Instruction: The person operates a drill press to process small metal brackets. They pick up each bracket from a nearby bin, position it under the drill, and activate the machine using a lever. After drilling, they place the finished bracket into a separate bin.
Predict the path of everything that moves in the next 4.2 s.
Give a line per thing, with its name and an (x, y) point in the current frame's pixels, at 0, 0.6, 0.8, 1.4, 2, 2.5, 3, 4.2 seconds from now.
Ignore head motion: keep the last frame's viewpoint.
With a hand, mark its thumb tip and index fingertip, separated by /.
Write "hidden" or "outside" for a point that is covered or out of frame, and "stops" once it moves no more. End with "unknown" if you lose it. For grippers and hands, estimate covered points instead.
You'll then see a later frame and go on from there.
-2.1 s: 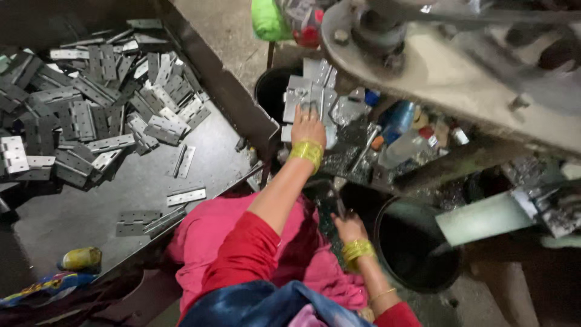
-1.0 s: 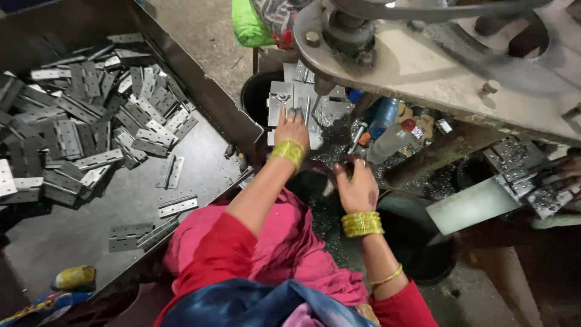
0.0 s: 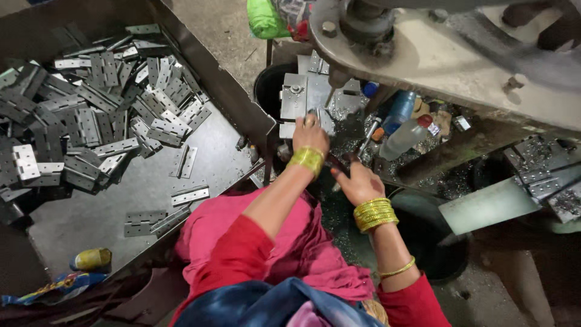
curved metal drill press lever: (332, 163) (341, 194) (342, 187) (342, 190) (331, 163) (333, 161) (334, 165) (336, 195)
steel hinge bracket: (322, 120) (318, 104) (313, 101) (315, 89) (313, 77) stops
steel hinge bracket: (190, 193) (190, 193) (190, 193) (190, 193) (184, 182) (200, 178) (313, 127) (316, 114)
left hand: (324, 135)/(317, 134) (327, 128)/(318, 122) (318, 123)/(314, 122) (326, 117)/(316, 105) (212, 176)/(206, 176) (195, 176)/(195, 172) (300, 134)/(305, 119) (319, 135)/(312, 129)
right hand: (337, 174)/(351, 167) (337, 206)/(349, 206) (340, 202)/(351, 202) (346, 207)/(354, 206) (358, 166)/(368, 164) (357, 162)/(367, 158) (348, 168)/(357, 165) (331, 211)/(345, 207)

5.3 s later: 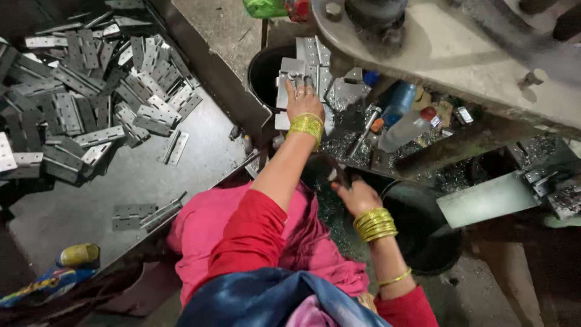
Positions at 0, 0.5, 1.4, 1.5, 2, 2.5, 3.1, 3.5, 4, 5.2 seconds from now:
curved metal drill press lever: (334, 168) (335, 187) (338, 154) (338, 157) (337, 162) (332, 193) (335, 187) (335, 190) (336, 188) (322, 145)
steel hinge bracket: (314, 82) (317, 78) (317, 110) (316, 122) (322, 109) (316, 103) (315, 103) (316, 93) (315, 86) (318, 78)
steel hinge bracket: (174, 147) (174, 147) (174, 147) (174, 147) (174, 147) (174, 147) (174, 147) (174, 147) (174, 147) (192, 140)
left hand: (315, 107)/(310, 97) (315, 101)/(314, 94) (306, 124)/(308, 112) (302, 138)/(307, 128) (324, 119)/(318, 111) (322, 120)/(312, 118) (320, 122)/(312, 114) (320, 115)/(315, 109) (317, 107)/(311, 98) (199, 148)/(191, 146)
right hand: (336, 194)/(350, 195) (333, 198)/(345, 195) (354, 139)/(372, 129) (354, 140)/(368, 133) (349, 157)/(357, 151) (327, 202)/(338, 198) (335, 202)/(347, 206) (334, 202)/(346, 206) (332, 202)/(345, 206) (351, 158)/(366, 160)

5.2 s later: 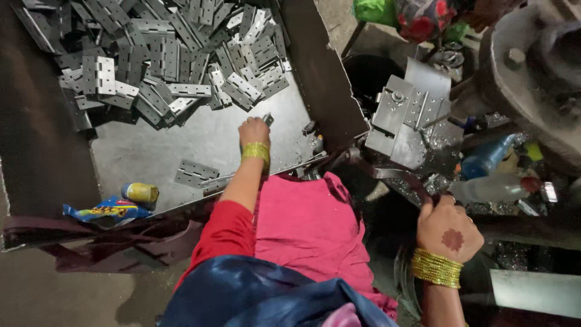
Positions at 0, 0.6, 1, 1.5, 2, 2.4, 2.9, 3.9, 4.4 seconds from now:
curved metal drill press lever: (399, 174) (402, 190) (403, 192) (394, 199) (394, 209) (410, 180) (415, 185) (402, 202) (405, 193)
steel hinge bracket: (265, 121) (376, 164) (411, 138) (409, 132) (439, 123) stops
left hand: (266, 129)/(259, 125) (354, 149)/(354, 144) (403, 153)/(396, 134) (395, 152)/(389, 145) (387, 151)/(381, 145) (328, 115)/(315, 94) (301, 160)/(289, 140) (386, 118)/(392, 100) (385, 114)/(386, 94)
right hand: (428, 199)/(443, 208) (396, 215)/(416, 217) (394, 212)/(412, 211) (389, 220)/(400, 227) (387, 227)/(395, 233) (432, 204)/(435, 211) (433, 207)/(445, 213) (398, 228)/(407, 234) (404, 219)/(403, 224)

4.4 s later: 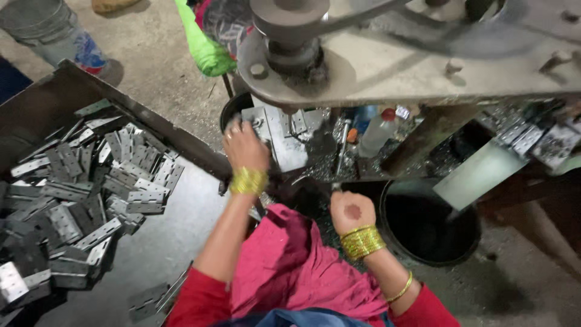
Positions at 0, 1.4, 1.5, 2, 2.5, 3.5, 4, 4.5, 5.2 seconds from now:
curved metal drill press lever: (320, 183) (317, 189) (316, 189) (320, 182) (320, 182) (316, 184) (327, 205) (323, 183) (318, 178)
steel hinge bracket: (293, 123) (290, 150) (291, 155) (293, 154) (291, 161) (286, 143) (286, 139) (287, 134) (289, 131)
left hand: (259, 140)/(249, 126) (277, 166)/(279, 162) (284, 173)/(286, 171) (291, 181)/(291, 179) (295, 184)/(294, 178) (293, 156)/(283, 147) (292, 156)/(285, 146) (297, 151)/(291, 143) (304, 148)/(295, 143)
right hand: (336, 202)/(339, 206) (313, 207)/(327, 200) (314, 205)/(326, 198) (339, 154)/(333, 153) (324, 104)/(322, 103) (333, 200)/(336, 202) (333, 223)/(342, 217) (328, 195)/(337, 192) (325, 186)/(338, 183)

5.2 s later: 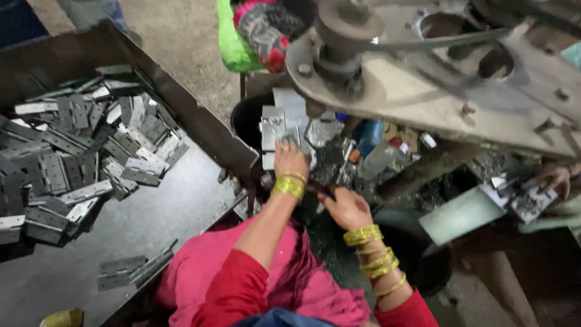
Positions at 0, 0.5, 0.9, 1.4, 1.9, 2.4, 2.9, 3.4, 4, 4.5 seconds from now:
curved metal drill press lever: (315, 187) (318, 193) (324, 218) (323, 213) (325, 204) (323, 186) (326, 192) (323, 203) (324, 218) (321, 211)
steel hinge bracket: (296, 139) (295, 138) (295, 138) (294, 127) (297, 120) (301, 158) (300, 151) (294, 144) (294, 138) (293, 128)
left hand: (305, 158)/(297, 152) (302, 157)/(294, 149) (297, 154)/(294, 150) (297, 145)/(295, 136) (294, 138)/(292, 131) (295, 170)/(295, 159) (302, 158)/(296, 152) (297, 160)/(291, 160) (299, 155)/(295, 149) (293, 150)/(291, 144)
right hand: (320, 197)/(332, 197) (324, 208)/(330, 199) (321, 237)/(333, 230) (330, 234)/(336, 230) (328, 223)/(336, 215) (327, 186)/(336, 180) (326, 188)/(332, 182) (319, 220)/(330, 213) (322, 231)/(330, 228) (323, 234)/(331, 233)

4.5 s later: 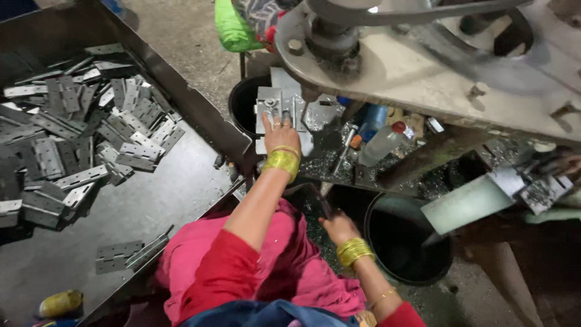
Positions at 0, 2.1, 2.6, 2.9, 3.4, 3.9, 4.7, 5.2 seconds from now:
curved metal drill press lever: (318, 197) (322, 176) stops
metal socket wrench: (344, 150) (498, 191) (505, 193) (490, 207) (349, 223) (355, 121) hidden hidden
right hand: (322, 219)/(331, 218) (465, 195)/(457, 200) (472, 199)/(460, 203) (450, 212)/(440, 214) (347, 243)/(343, 241) (351, 145)/(353, 135) (336, 107)/(342, 99) (363, 112)/(364, 99)

